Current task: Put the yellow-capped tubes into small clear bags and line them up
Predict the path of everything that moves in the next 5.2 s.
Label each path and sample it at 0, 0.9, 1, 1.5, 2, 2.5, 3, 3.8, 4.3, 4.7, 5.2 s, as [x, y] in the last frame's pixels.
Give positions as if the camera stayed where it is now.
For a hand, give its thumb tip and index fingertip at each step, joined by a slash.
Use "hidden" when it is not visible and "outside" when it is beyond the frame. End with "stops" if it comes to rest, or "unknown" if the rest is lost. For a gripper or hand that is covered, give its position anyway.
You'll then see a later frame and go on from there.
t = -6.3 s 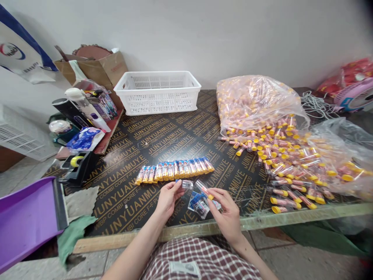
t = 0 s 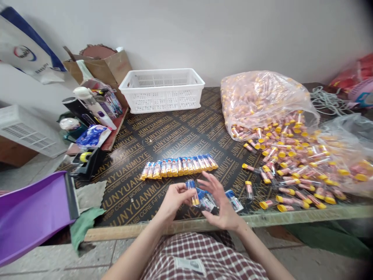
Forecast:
yellow-capped pink tube: [249, 190] [250, 184] [249, 184] [232, 182] [219, 185] [208, 184] [196, 189] [202, 201] [189, 192] [148, 168] hidden
small clear bag with blue top: hidden [204, 202] [204, 202] [204, 202] [203, 201] [188, 181] [193, 186] [201, 197] [189, 190] [149, 166] hidden
left hand: [194, 188]/[194, 191] [199, 200]/[196, 200] [197, 200]/[195, 201] [196, 197]/[196, 198] [194, 196]/[195, 197] [184, 176]/[183, 180] [191, 179]/[193, 176] [206, 195]/[204, 195] [191, 185]/[188, 187] [151, 162]/[146, 166] [186, 185]/[184, 186]
right hand: [207, 209]/[210, 176] [246, 185]/[251, 176] [246, 185]/[248, 176] [229, 184]/[228, 179] [222, 189]/[220, 184] [215, 195]/[212, 186] [207, 200]/[199, 190] [207, 213]/[205, 184] [202, 207]/[206, 177] [213, 192]/[220, 170] [242, 169]/[241, 160]

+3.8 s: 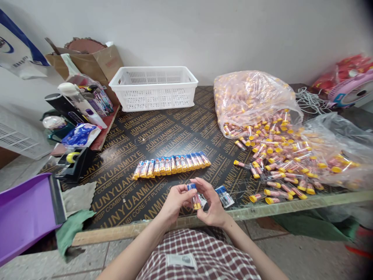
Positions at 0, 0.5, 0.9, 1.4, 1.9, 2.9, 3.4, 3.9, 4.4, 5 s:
yellow-capped pink tube: [195, 197] [182, 189] [140, 167] hidden hidden hidden hidden hidden hidden hidden
small clear bag with blue top: [194, 194] [182, 187] [141, 164] hidden hidden hidden hidden hidden hidden hidden
yellow-capped pink tube: [240, 164] [240, 164] [240, 164] [244, 164] [247, 163] [194, 180] [195, 180] [190, 186] [196, 195] [197, 195]
small clear bag with blue top: hidden hidden [195, 199] [195, 199] [197, 198] [180, 175] [180, 176] [188, 183] [195, 192] [196, 192]
left hand: [198, 191]/[197, 192] [184, 182]/[181, 184] [144, 161]/[139, 165] [180, 182]/[178, 184] [190, 191]/[188, 193] [176, 170]/[176, 176] [175, 170]/[177, 175] [188, 179]/[189, 177] [199, 192]/[200, 192] [199, 192]/[200, 192]
right hand: [200, 209]/[198, 180] [195, 203]/[198, 174] [206, 188]/[212, 167] [234, 166]/[233, 157] [246, 171]/[237, 165] [204, 191]/[198, 182] [203, 192]/[198, 182] [201, 196]/[196, 181] [201, 207]/[196, 179] [203, 207]/[199, 177]

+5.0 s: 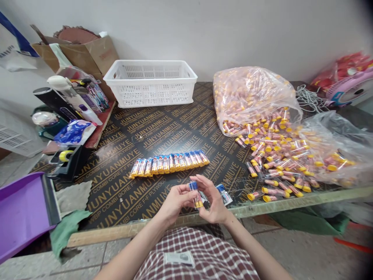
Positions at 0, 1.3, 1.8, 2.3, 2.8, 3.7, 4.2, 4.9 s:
yellow-capped pink tube: hidden [242, 139] [233, 166] [229, 169] [196, 179] [193, 194] [193, 194] [192, 156]
small clear bag with blue top: hidden [196, 197] [196, 197] [185, 183] [177, 174] [192, 191] [192, 191] [192, 155]
left hand: [198, 192]/[199, 192] [186, 191]/[187, 195] [186, 191]/[185, 193] [185, 182]/[180, 179] [172, 170]/[173, 174] [195, 189]/[196, 190] [196, 190]/[196, 190] [191, 194]/[186, 192]
right hand: [201, 207]/[198, 177] [238, 141]/[244, 139] [230, 170]/[235, 166] [229, 171]/[224, 161] [204, 189]/[200, 182] [199, 205]/[192, 178] [199, 205]/[195, 177] [193, 164]/[186, 144]

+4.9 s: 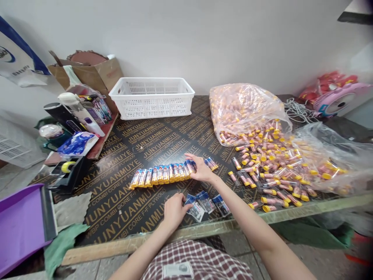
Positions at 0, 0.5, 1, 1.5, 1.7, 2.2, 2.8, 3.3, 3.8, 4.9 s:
yellow-capped pink tube: [233, 178] [232, 174] [207, 182] [192, 187] [184, 190] [191, 203] [192, 203] [178, 168] hidden hidden
small clear bag with blue top: [195, 208] [194, 207] [183, 188] [177, 184] [179, 186] [190, 201] [191, 200] [178, 166] hidden hidden
yellow-capped pink tube: [254, 205] [254, 205] [254, 205] [254, 205] [254, 205] [254, 205] [254, 205] [254, 205] [252, 198] [213, 186]
left hand: [190, 205]/[186, 203] [187, 203]/[188, 205] [184, 190]/[180, 186] [173, 180]/[174, 185] [173, 180]/[177, 182] [193, 196]/[194, 198] [195, 198]/[195, 200] [185, 164]/[179, 160] [191, 188]/[186, 192] [188, 198]/[182, 198]
right hand: [192, 173]/[185, 154] [230, 174]/[230, 165] [213, 185]/[210, 178] [201, 198]/[196, 189] [197, 201]/[191, 193] [198, 214]/[190, 186] [197, 216]/[193, 186] [244, 185]/[248, 180] [249, 196]/[252, 188] [217, 191]/[214, 185]

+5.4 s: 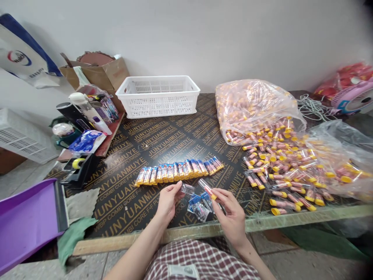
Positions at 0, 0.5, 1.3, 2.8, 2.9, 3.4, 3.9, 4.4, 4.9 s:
yellow-capped pink tube: [207, 189] [191, 193] [198, 206] [179, 168] [179, 169] hidden hidden hidden hidden
small clear bag with blue top: [187, 189] [189, 189] [197, 202] [176, 167] [176, 167] hidden hidden hidden hidden
yellow-capped pink tube: [251, 180] [251, 180] [251, 180] [251, 180] [251, 180] [247, 179] [243, 178] [208, 184] [200, 187]
small clear bag with blue top: hidden hidden hidden [200, 208] [200, 208] [200, 208] [199, 207] [188, 185] [184, 182]
left hand: [184, 183]/[183, 187] [183, 182]/[185, 184] [201, 198]/[201, 200] [182, 165]/[180, 165] [183, 167]/[181, 167] [194, 202]/[191, 201] [191, 201]/[192, 203] [189, 188]/[183, 184] [179, 179]/[179, 183]
right hand: [215, 201]/[211, 191] [205, 207]/[196, 197] [206, 219]/[200, 188] [214, 164]/[214, 161] [214, 163]/[214, 161] [234, 169]/[234, 163] [244, 181]/[243, 174] [214, 191]/[214, 185] [209, 199]/[206, 189]

